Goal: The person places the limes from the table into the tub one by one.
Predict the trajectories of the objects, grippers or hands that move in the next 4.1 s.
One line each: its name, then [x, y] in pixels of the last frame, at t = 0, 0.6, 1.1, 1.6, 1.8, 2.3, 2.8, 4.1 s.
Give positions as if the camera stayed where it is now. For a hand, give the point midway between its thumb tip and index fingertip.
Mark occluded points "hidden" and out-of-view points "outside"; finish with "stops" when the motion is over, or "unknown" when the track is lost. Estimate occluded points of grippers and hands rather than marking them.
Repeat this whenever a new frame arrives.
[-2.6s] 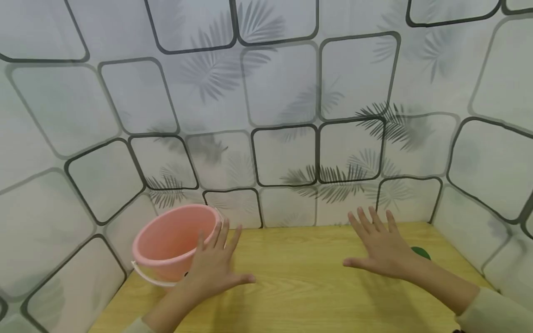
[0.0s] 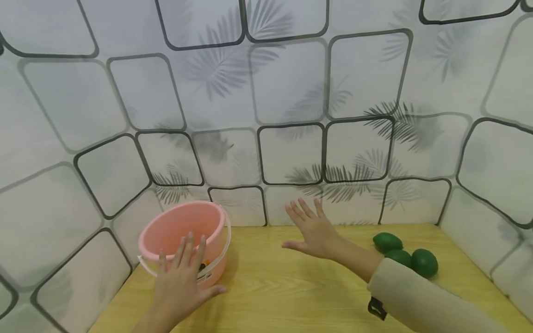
pink plastic bucket: [184, 243] [184, 243] [184, 243] [184, 243] [184, 243] [184, 243] [185, 245] [197, 238]
left hand: [216, 262] [207, 259] [198, 261] [191, 264] [188, 263] [182, 259] [179, 255] [173, 248]
right hand: [285, 224] [277, 224] [264, 223] [253, 226] [251, 227] [236, 230] [219, 229] [225, 234]

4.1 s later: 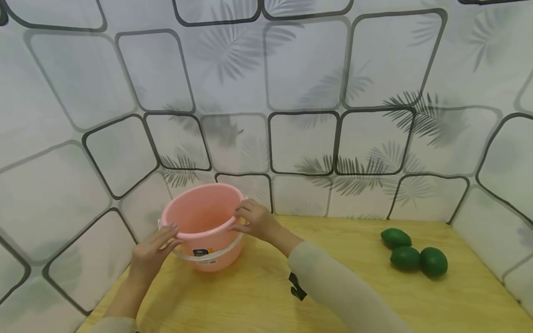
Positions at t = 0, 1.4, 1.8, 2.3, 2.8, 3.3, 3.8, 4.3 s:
pink plastic bucket: [204, 227] [213, 234] [217, 232] [221, 232] [228, 235] [234, 235] [238, 238] [244, 241]
left hand: [179, 234] [186, 241] [190, 241] [193, 242] [199, 245] [205, 245] [208, 246] [214, 248]
right hand: [232, 223] [241, 231] [244, 232] [248, 233] [255, 236] [261, 238] [265, 240] [271, 243]

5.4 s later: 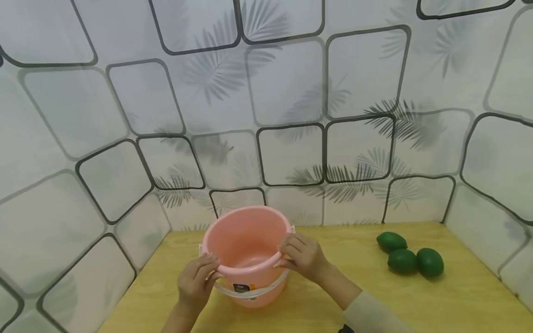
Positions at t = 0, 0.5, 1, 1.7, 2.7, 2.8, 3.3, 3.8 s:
pink plastic bucket: [247, 255] [253, 256] [254, 257] [266, 259] [279, 260] [280, 261] [285, 264] [294, 266]
left hand: [220, 267] [225, 269] [227, 267] [240, 270] [254, 274] [255, 274] [262, 280] [269, 283]
right hand: [278, 258] [284, 260] [286, 259] [300, 262] [315, 266] [316, 266] [323, 270] [333, 273]

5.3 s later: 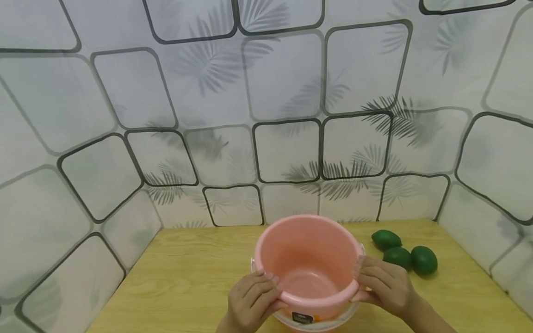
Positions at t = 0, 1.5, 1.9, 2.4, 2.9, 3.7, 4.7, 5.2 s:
right hand: [354, 288] [373, 264] [375, 256] [382, 251] [384, 250] [385, 251] [385, 265] [386, 265]

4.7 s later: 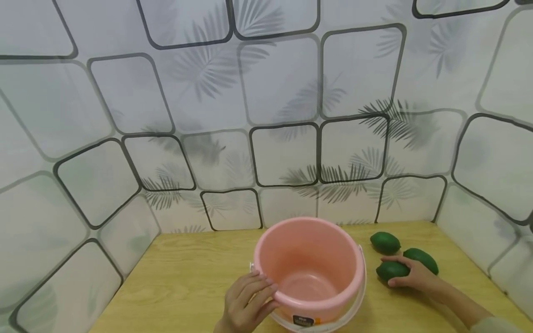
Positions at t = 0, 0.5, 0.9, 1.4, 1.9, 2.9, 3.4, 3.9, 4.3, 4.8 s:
green lime: [392, 271] [392, 269] [392, 268] [391, 266] [388, 263] [391, 257] [393, 253] [398, 249] [399, 247] [400, 244]
right hand: [384, 268] [385, 269] [386, 268] [384, 264] [381, 262] [382, 256] [383, 251] [387, 247] [389, 244] [391, 240]

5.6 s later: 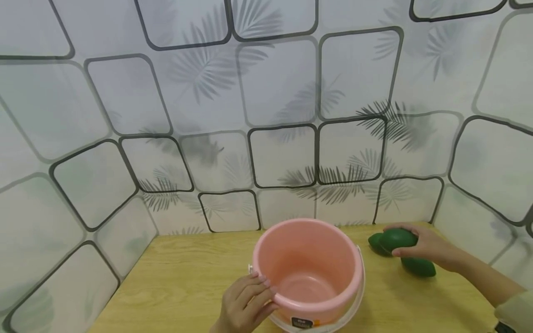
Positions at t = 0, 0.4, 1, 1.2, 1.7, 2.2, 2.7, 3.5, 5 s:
green lime: [398, 240] [398, 240] [398, 240] [396, 240] [394, 238] [391, 239] [389, 241] [387, 244] [374, 249]
right hand: [389, 239] [387, 238] [387, 239] [386, 239] [382, 237] [379, 239] [378, 240] [376, 243] [363, 249]

